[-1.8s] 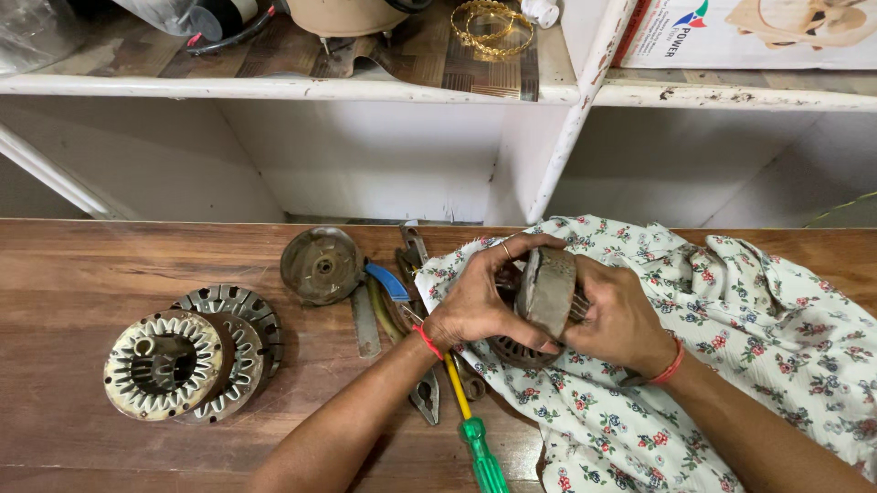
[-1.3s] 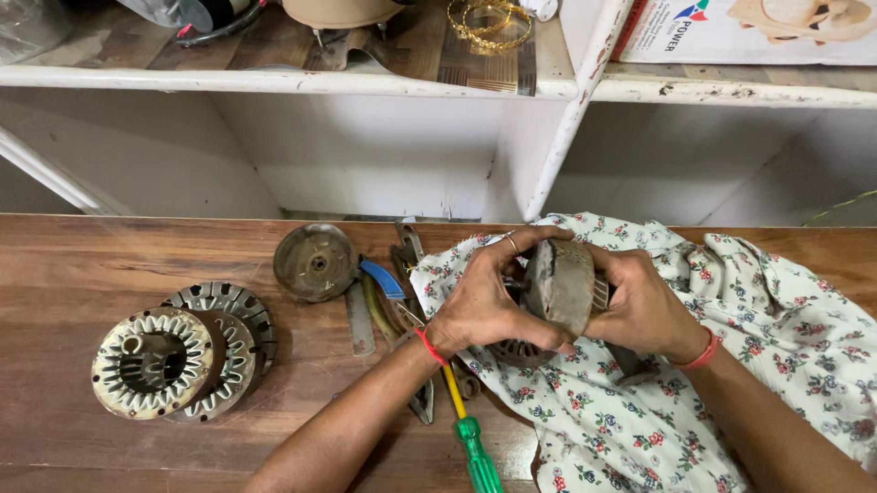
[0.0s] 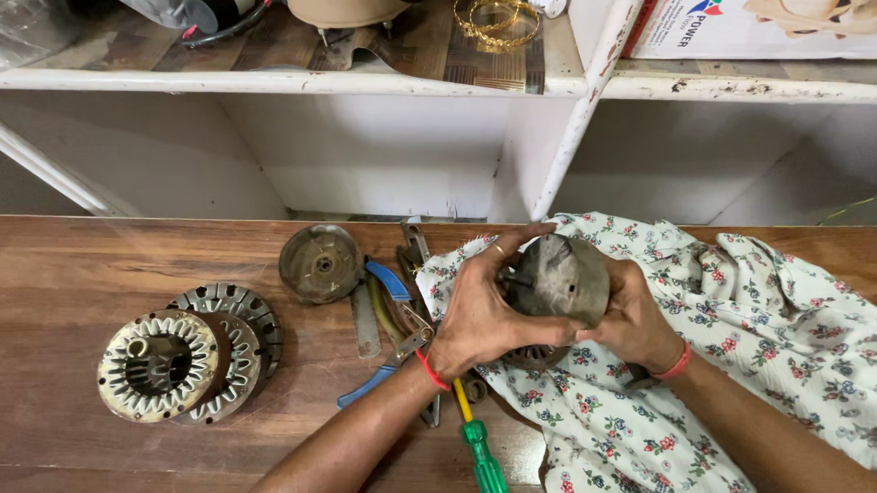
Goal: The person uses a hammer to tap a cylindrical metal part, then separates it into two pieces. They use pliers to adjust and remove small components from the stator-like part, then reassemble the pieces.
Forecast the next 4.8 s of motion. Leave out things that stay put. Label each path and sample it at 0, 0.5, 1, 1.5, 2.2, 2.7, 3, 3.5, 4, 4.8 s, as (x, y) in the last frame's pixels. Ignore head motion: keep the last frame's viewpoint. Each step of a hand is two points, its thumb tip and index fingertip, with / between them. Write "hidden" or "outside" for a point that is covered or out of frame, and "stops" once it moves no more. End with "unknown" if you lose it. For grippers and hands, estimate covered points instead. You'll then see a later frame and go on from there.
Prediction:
cylindrical metal motor housing with rotor: (562, 282) (559, 284) (551, 283) (551, 284) (562, 285) (521, 278) (516, 278) (507, 274) (511, 272) (520, 273)
left hand: (574, 336)/(548, 226) (573, 335)/(540, 253) (571, 326)/(538, 253) (571, 328)/(540, 251) (572, 328)/(549, 267) (492, 261)/(517, 276) (485, 256)/(507, 253) (475, 241)/(506, 238) (489, 235)/(514, 230) (491, 234)/(518, 229)
right hand: (564, 341)/(552, 277) (569, 330)/(564, 258) (561, 329)/(553, 272) (551, 331)/(563, 270) (574, 324)/(558, 307) (648, 238)/(567, 237) (589, 218)/(510, 219) (565, 226)/(506, 224) (563, 244)/(523, 228) (590, 223)/(527, 225)

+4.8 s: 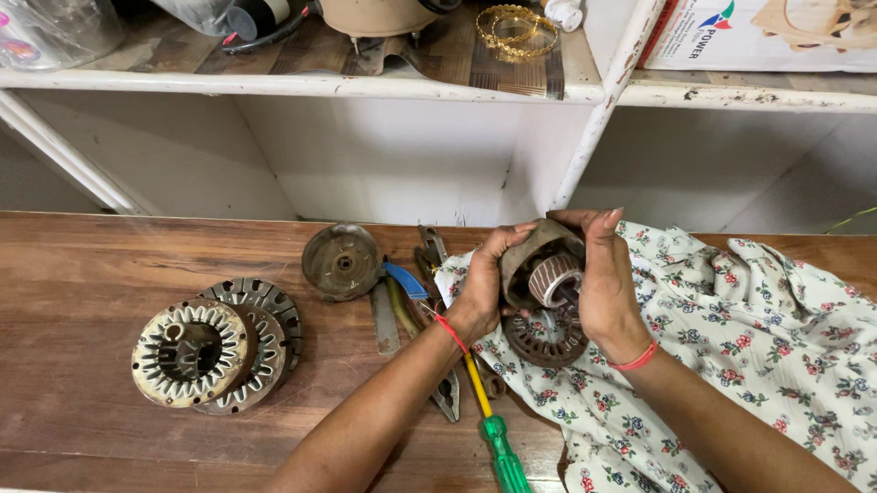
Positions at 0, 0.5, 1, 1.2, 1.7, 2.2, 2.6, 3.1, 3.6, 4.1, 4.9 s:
cylindrical metal motor housing with rotor: (544, 268) (529, 250) (527, 245) (520, 247) (505, 232) (436, 273) (409, 304) (370, 331) (358, 310) stops
small rusty slotted stator ring: (547, 331) (547, 331) (547, 331) (547, 331) (547, 331) (556, 322) (550, 326) (541, 327) (573, 302) (568, 286) (553, 280)
dark iron hammer: (653, 326) (653, 326) (644, 316) (647, 309) (654, 308) (643, 335) stops
left hand: (515, 230)/(540, 228) (493, 219)/(533, 225) (488, 217)/(522, 214) (474, 213)/(530, 223) (480, 210)/(497, 204) (444, 247)/(450, 250) (416, 302)/(421, 274) (374, 334)/(377, 296) (391, 259)/(395, 247) (547, 298)/(550, 265) (540, 293)/(539, 265)
right hand: (615, 217)/(550, 223) (606, 307)/(639, 303) (608, 315)/(622, 303) (601, 306)/(618, 290) (620, 304)/(625, 285) (556, 327)/(562, 293) (550, 323)/(559, 293) (549, 320)/(556, 298) (562, 294)/(565, 258) (583, 277)/(572, 244) (585, 277)/(594, 265)

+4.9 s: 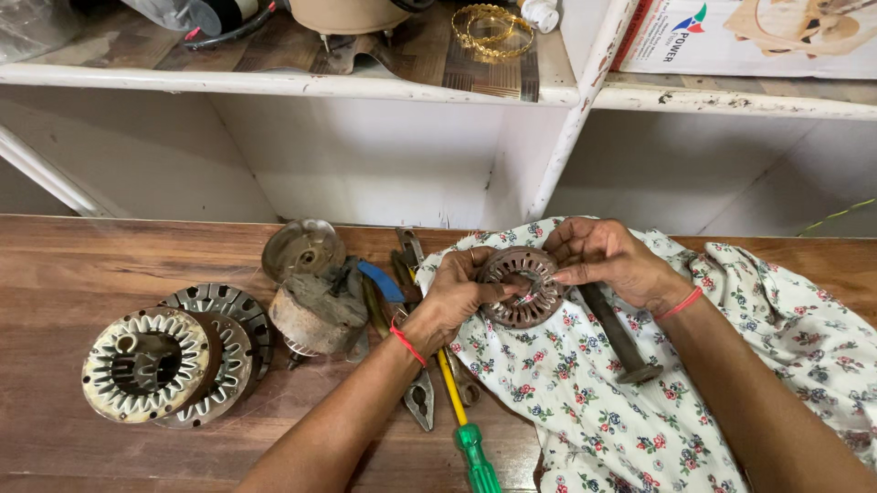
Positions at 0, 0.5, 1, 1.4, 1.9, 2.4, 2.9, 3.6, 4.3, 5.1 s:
left hand: (516, 296)/(517, 267) (514, 298)/(517, 265) (516, 296)/(514, 266) (512, 295)/(518, 264) (503, 290)/(508, 260) (502, 290)/(510, 259) (502, 293)/(505, 260) (499, 293)/(507, 258) (506, 298)/(512, 264) (512, 274)/(511, 259)
right hand: (562, 279)/(571, 267) (559, 279)/(575, 260) (547, 288)/(547, 268) (557, 280)/(549, 268) (564, 268)/(566, 248) (545, 276)/(544, 266) (560, 295)/(568, 286) (563, 302)/(567, 293) (555, 297)/(546, 265) (557, 292)/(555, 277)

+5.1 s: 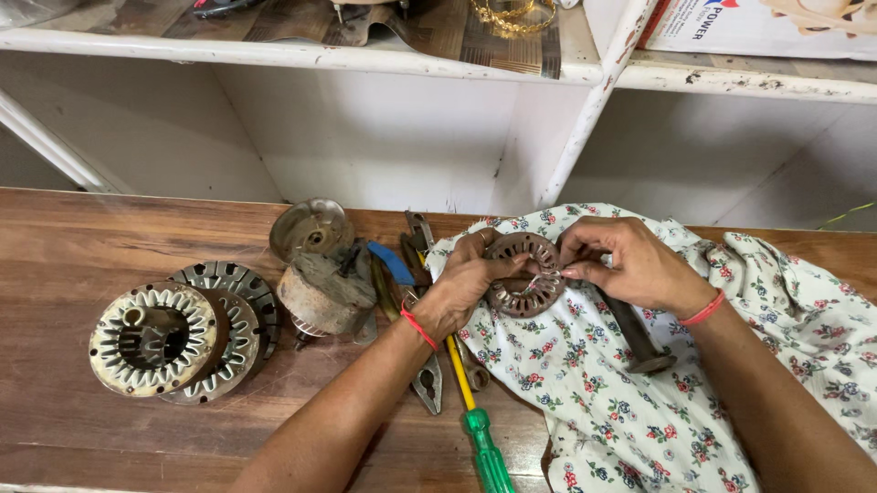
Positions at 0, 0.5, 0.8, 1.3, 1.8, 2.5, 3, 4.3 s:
small rusty slotted stator ring: (523, 274) (522, 272) (523, 273) (525, 273) (524, 274) (524, 276) (526, 278) (453, 208)
blue-handled cutting pliers: (404, 283) (404, 283) (404, 283) (404, 283) (404, 283) (404, 283) (404, 283) (425, 348)
left hand: (525, 259)/(524, 245) (523, 255)/(523, 242) (525, 256)/(523, 244) (524, 256)/(524, 243) (524, 254)/(523, 243) (525, 255)/(523, 242) (528, 264)/(523, 248) (435, 193)/(422, 184)
right hand: (571, 279)/(569, 264) (566, 280)/(571, 268) (571, 278)/(573, 268) (573, 271)/(578, 261) (573, 279)/(575, 270) (576, 272)/(577, 258) (559, 287)/(550, 257) (452, 374)/(436, 340)

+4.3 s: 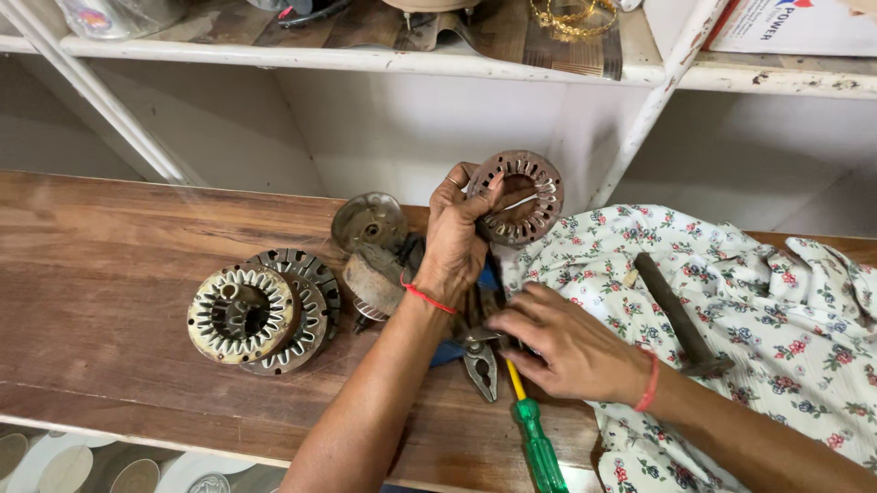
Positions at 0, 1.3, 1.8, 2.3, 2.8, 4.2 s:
small rusty slotted stator ring: (515, 197) (571, 256) stops
blue-handled cutting pliers: (482, 333) (655, 276) (622, 268) (620, 266) (638, 223) (617, 241)
left hand: (498, 182)/(485, 173) (567, 234)/(562, 227) (572, 229)/(569, 224) (568, 229)/(564, 223) (570, 233)/(568, 230) (568, 233)/(569, 222)
right hand: (510, 358)/(495, 324) (658, 295)/(638, 254) (632, 276)/(624, 230) (650, 267)/(639, 231) (648, 240)/(657, 236) (656, 254)/(633, 246)

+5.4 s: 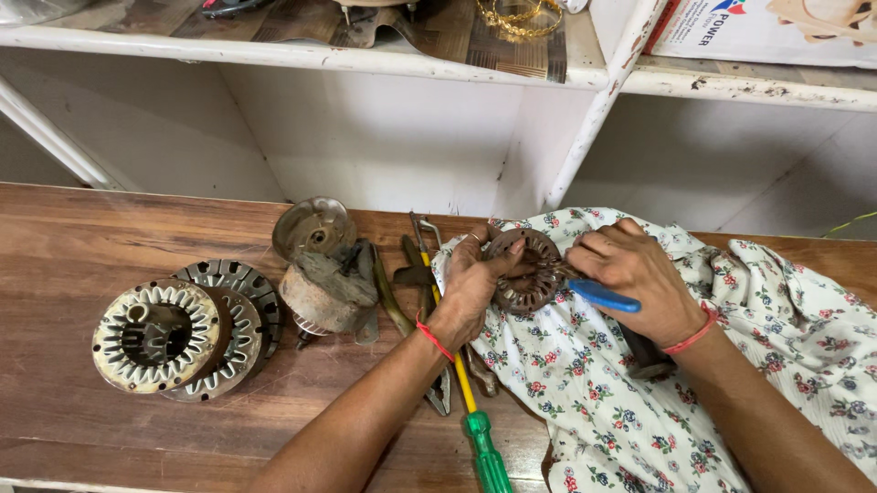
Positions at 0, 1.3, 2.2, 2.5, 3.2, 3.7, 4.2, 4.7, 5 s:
blue-handled cutting pliers: (575, 283) (576, 265) (572, 273) (570, 282) (616, 252) (581, 267) (594, 260) (583, 266) (582, 266)
right hand: (572, 284)/(579, 267) (591, 272)/(586, 263) (601, 281)/(581, 264) (595, 279)/(581, 265) (619, 255)/(601, 257) (600, 279)/(589, 268) (599, 275)/(592, 263) (592, 282)/(581, 268) (593, 281)/(582, 266)

